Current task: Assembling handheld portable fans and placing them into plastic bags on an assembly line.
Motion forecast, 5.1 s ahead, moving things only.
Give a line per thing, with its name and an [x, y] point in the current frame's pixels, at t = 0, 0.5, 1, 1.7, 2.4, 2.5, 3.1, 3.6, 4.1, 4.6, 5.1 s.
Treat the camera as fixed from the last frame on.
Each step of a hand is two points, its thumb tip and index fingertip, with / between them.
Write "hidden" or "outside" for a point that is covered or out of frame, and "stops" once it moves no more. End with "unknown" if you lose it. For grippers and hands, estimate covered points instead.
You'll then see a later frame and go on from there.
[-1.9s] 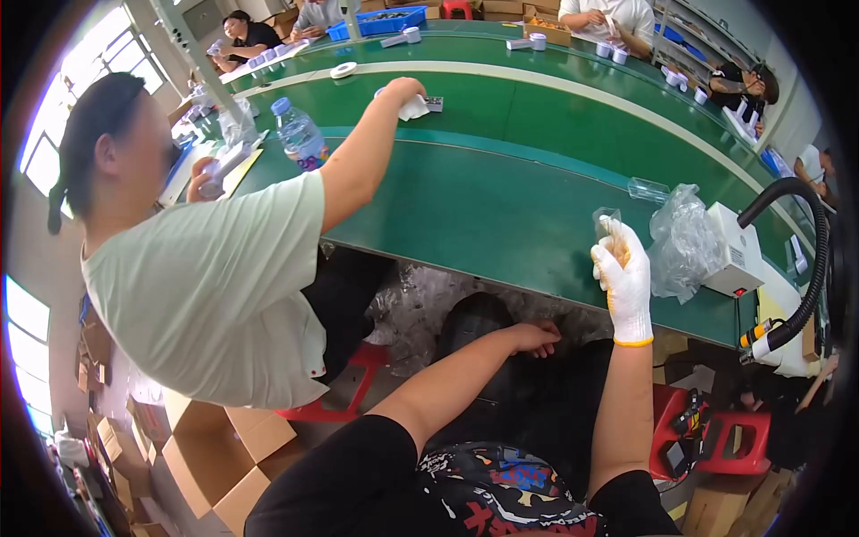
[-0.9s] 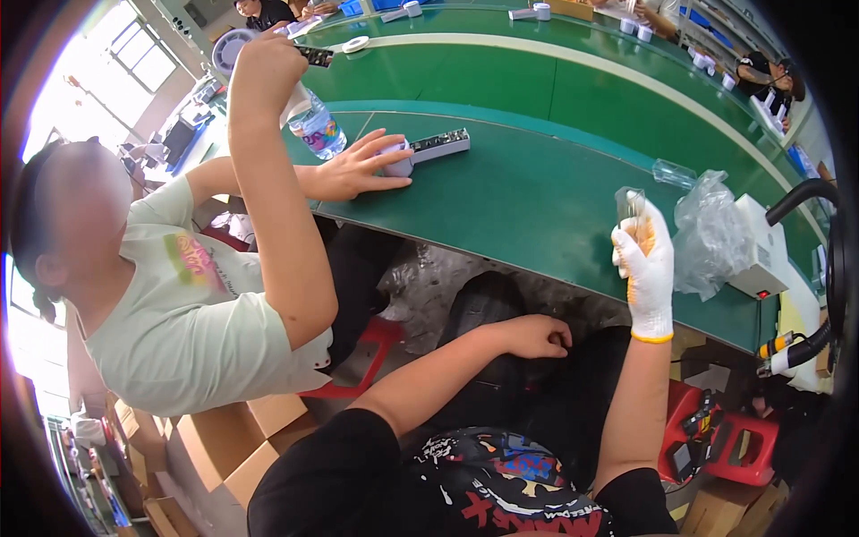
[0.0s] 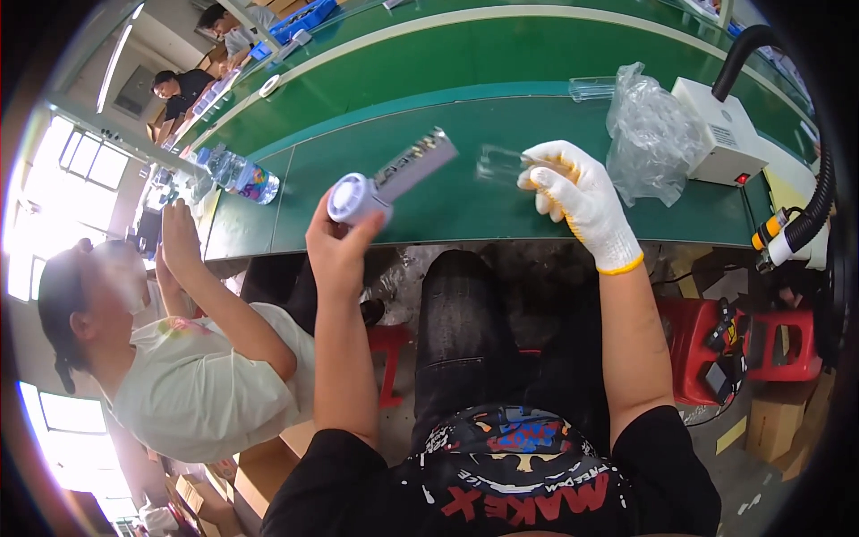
lavender handheld fan: [389, 180] [406, 225] [483, 235] [492, 208] [495, 203] [495, 201] [495, 183] [504, 168] [497, 164] [478, 354] [481, 388]
clear plastic handle cover: [503, 165] [516, 186] [513, 223] [519, 202] [521, 198] [521, 197] [518, 195] [530, 187] [532, 181] [508, 348] [501, 385]
left hand: [379, 214]/[355, 183] [403, 259]/[353, 212] [458, 256]/[445, 233] [448, 210]/[402, 173] [436, 204]/[399, 168] [439, 206]/[402, 168] [453, 177]/[417, 132] [475, 138]/[450, 137] [483, 141]/[451, 130] [459, 326]/[467, 305] [473, 367]/[479, 341]
right hand: [537, 175]/[527, 162] [535, 190]/[524, 174] [530, 238]/[503, 188] [534, 230]/[524, 163] [532, 226]/[528, 174] [532, 226]/[528, 175] [537, 182]/[512, 188] [559, 150]/[515, 171] [553, 156]/[516, 170] [515, 367]/[511, 339] [512, 400]/[518, 378]

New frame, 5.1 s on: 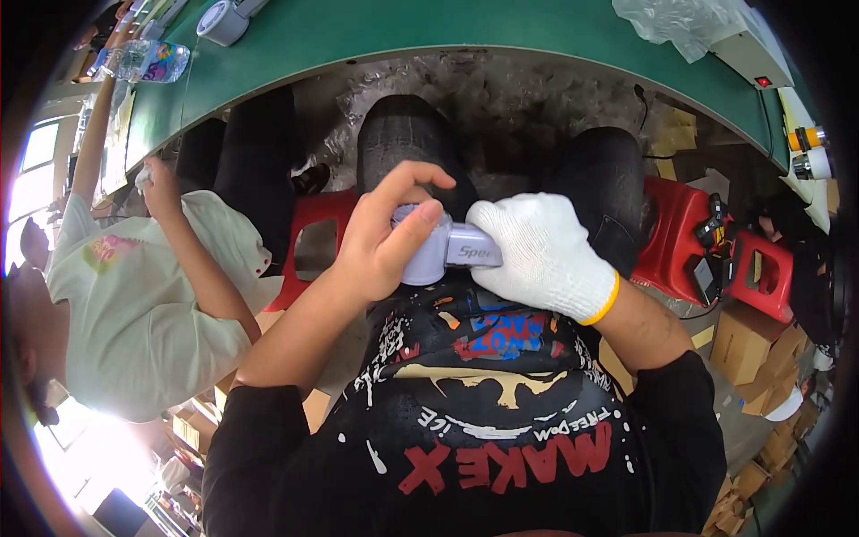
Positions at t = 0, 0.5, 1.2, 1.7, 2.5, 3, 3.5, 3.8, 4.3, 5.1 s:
lavender handheld fan: [446, 246] [442, 222] outside hidden hidden hidden hidden hidden hidden hidden
lavender handheld fan: [228, 19] [228, 19] [228, 19] [228, 19] [228, 19] [228, 19] [228, 19] [228, 19] [297, 4] [463, 128]
clear plastic handle cover: hidden hidden hidden hidden [493, 34] [503, 112] [534, 155] [572, 139] [547, 108] [530, 188]
small clear plastic bag: hidden hidden hidden hidden [493, 34] [503, 112] [511, 195] [485, 210] hidden hidden
left hand: [433, 216]/[440, 184] [441, 229]/[450, 170] outside outside [492, 32]/outside [514, 146]/[507, 102] [478, 234]/[483, 212] [313, 34]/[302, 14] [290, 34]/[245, 7] [381, 132]/[353, 108]
right hand: [485, 266]/[493, 236] [479, 261]/[469, 204] [528, 173]/[523, 171] [520, 175]/[516, 172] [571, 83]/[551, 66] [530, 144]/[544, 82] [550, 159]/[568, 84] [547, 160]/[556, 120] [594, 139]/[551, 108] [554, 173]/[518, 161]

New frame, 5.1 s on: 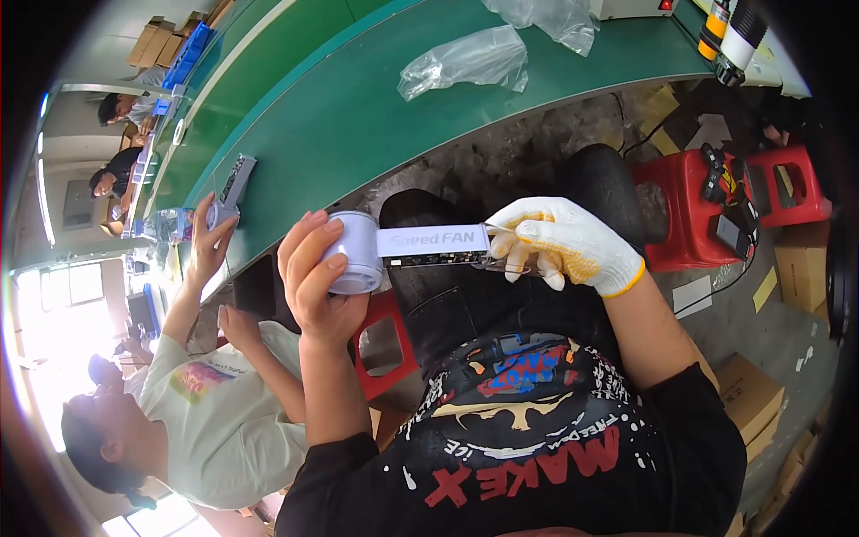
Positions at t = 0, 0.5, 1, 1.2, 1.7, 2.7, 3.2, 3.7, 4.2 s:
lavender handheld fan: [403, 247] [465, 236] [442, 215] [442, 253] [394, 211] outside stops
clear plastic handle cover: [507, 247] [495, 246] [482, 240] [475, 255] [450, 285] hidden hidden hidden hidden
clear plastic handle cover: [467, 62] [467, 62] [467, 62] [467, 62] [467, 62] [486, 73] [472, 225] [487, 223] [495, 246]
small clear plastic bag: [464, 63] [464, 63] [464, 63] [464, 63] [464, 63] [486, 73] [469, 227] [487, 223] [493, 248]
left hand: [374, 252]/[338, 254] [446, 261]/[402, 213] [409, 222]/[390, 197] [394, 232]/[404, 221] [380, 248]/[400, 225] [459, 110]/[452, 72] [471, 249]/[456, 173] [515, 244]/[487, 193] [494, 273]/[484, 245]
right hand: [518, 227]/[491, 227] [492, 282]/[474, 227] [470, 267]/[463, 238] [488, 254]/[476, 229] [479, 319]/[452, 270] [498, 215]/[493, 203] [527, 201]/[495, 192] [528, 195]/[483, 192] [475, 270]/[472, 203]

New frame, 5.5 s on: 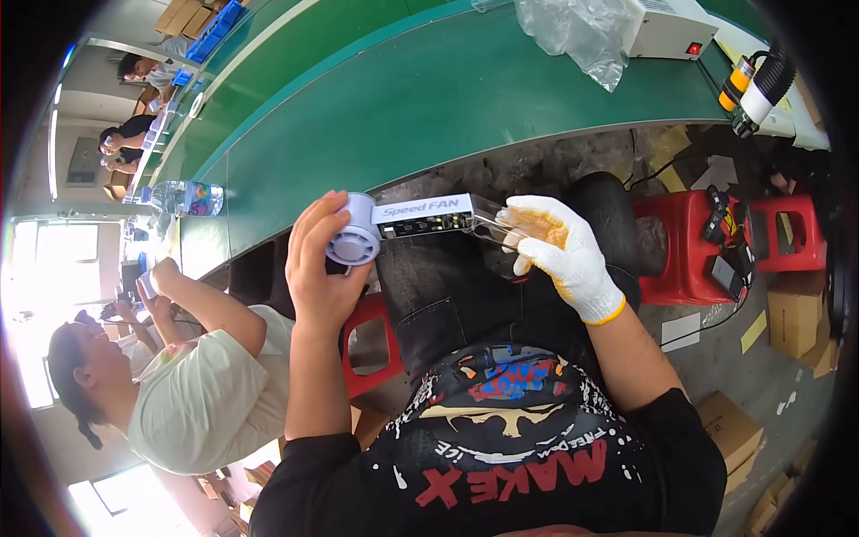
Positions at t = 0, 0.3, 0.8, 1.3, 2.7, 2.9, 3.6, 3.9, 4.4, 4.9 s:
lavender handheld fan: [399, 222] [405, 226] [420, 233] [475, 260] [456, 271] [440, 193] outside stops
clear plastic handle cover: [499, 226] [509, 231] [507, 237] [504, 256] [485, 262] [478, 177] hidden hidden hidden hidden
clear plastic handle cover: hidden hidden hidden hidden hidden hidden hidden outside [465, 219] [474, 268]
small clear plastic bag: hidden hidden hidden hidden hidden hidden outside outside [463, 220] [470, 269]
left hand: [367, 242]/[343, 209] [369, 241]/[348, 223] [380, 241]/[365, 235] [443, 262]/[420, 278] [431, 241]/[434, 218] [354, 159]/[392, 138] outside [464, 6]/outside [469, 229]/[431, 188] [484, 285]/[475, 251]
right hand: [524, 243]/[513, 204] [530, 251]/[518, 200] [528, 263]/[522, 201] [507, 288]/[512, 208] [492, 255]/[482, 219] [507, 225]/[504, 191] [509, 220]/[506, 218] [504, 227]/[503, 224] [519, 214]/[488, 187] [463, 279]/[459, 227]

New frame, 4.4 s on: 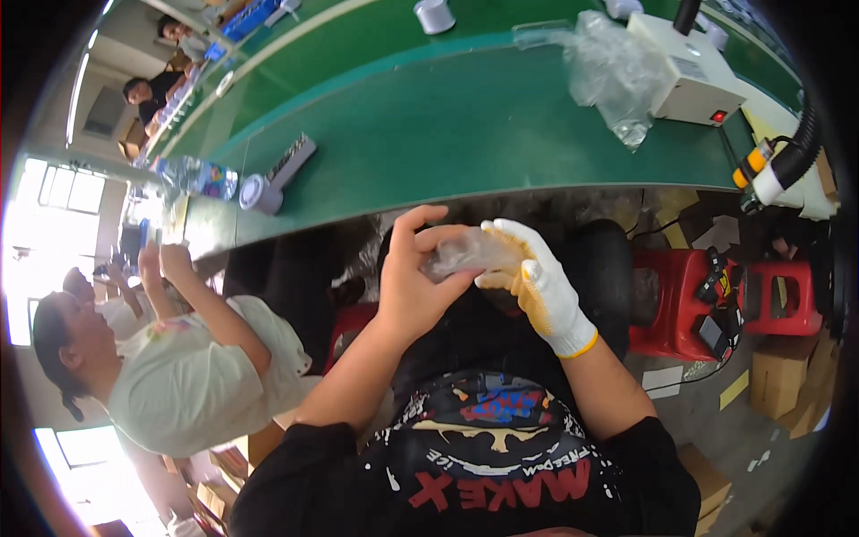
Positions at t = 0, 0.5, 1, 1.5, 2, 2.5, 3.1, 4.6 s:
lavender handheld fan: [275, 176] [275, 176] [275, 176] [345, 221] [393, 260] [454, 295] [458, 278] [398, 272]
clear plastic handle cover: [472, 254] [472, 300] [517, 232] [481, 245] [493, 263] [484, 292] [486, 287] [420, 297]
small clear plastic bag: [470, 254] [468, 300] [456, 255] hidden hidden hidden hidden hidden
left hand: [475, 264]/[445, 219] [479, 317]/[475, 283] [279, 199]/[262, 191] [336, 248]/[301, 209] [363, 274]/[348, 242] [422, 305]/[420, 315] [417, 285]/[398, 242] [340, 208]/[387, 204]
right hand: [524, 258]/[498, 226] [461, 310]/[465, 260] [503, 266]/[502, 234] [489, 287]/[496, 246] [498, 287]/[504, 252] [496, 302]/[501, 263] [488, 307]/[493, 263] [467, 358]/[453, 309]

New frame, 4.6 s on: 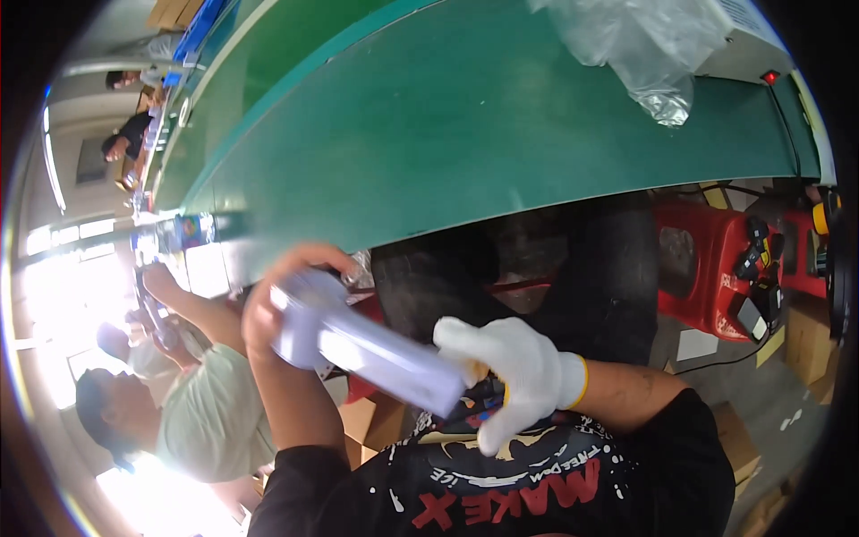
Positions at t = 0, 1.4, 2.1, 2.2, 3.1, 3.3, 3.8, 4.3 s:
lavender handheld fan: [365, 345] outside stops
clear plastic handle cover: hidden [448, 71] [464, 295] [474, 305] [545, 220] [547, 224] [537, 218] [517, 229]
small clear plastic bag: hidden [448, 71] [464, 295] [470, 304] [528, 269] [531, 263] hidden hidden
left hand: [279, 296]/[347, 247] [439, 84]/[421, 72] [478, 302]/[472, 274] [483, 307]/[480, 280] [512, 258]/[513, 240] [514, 246]/[514, 231] [501, 220]/[495, 219] [466, 192]/[452, 171]
right hand: [458, 418]/[440, 363] [489, 282]/[490, 263] [458, 333]/[453, 267] [450, 342]/[458, 273] [553, 208]/[539, 202] [549, 211]/[540, 207] [519, 230]/[531, 220] [500, 236]/[517, 253]

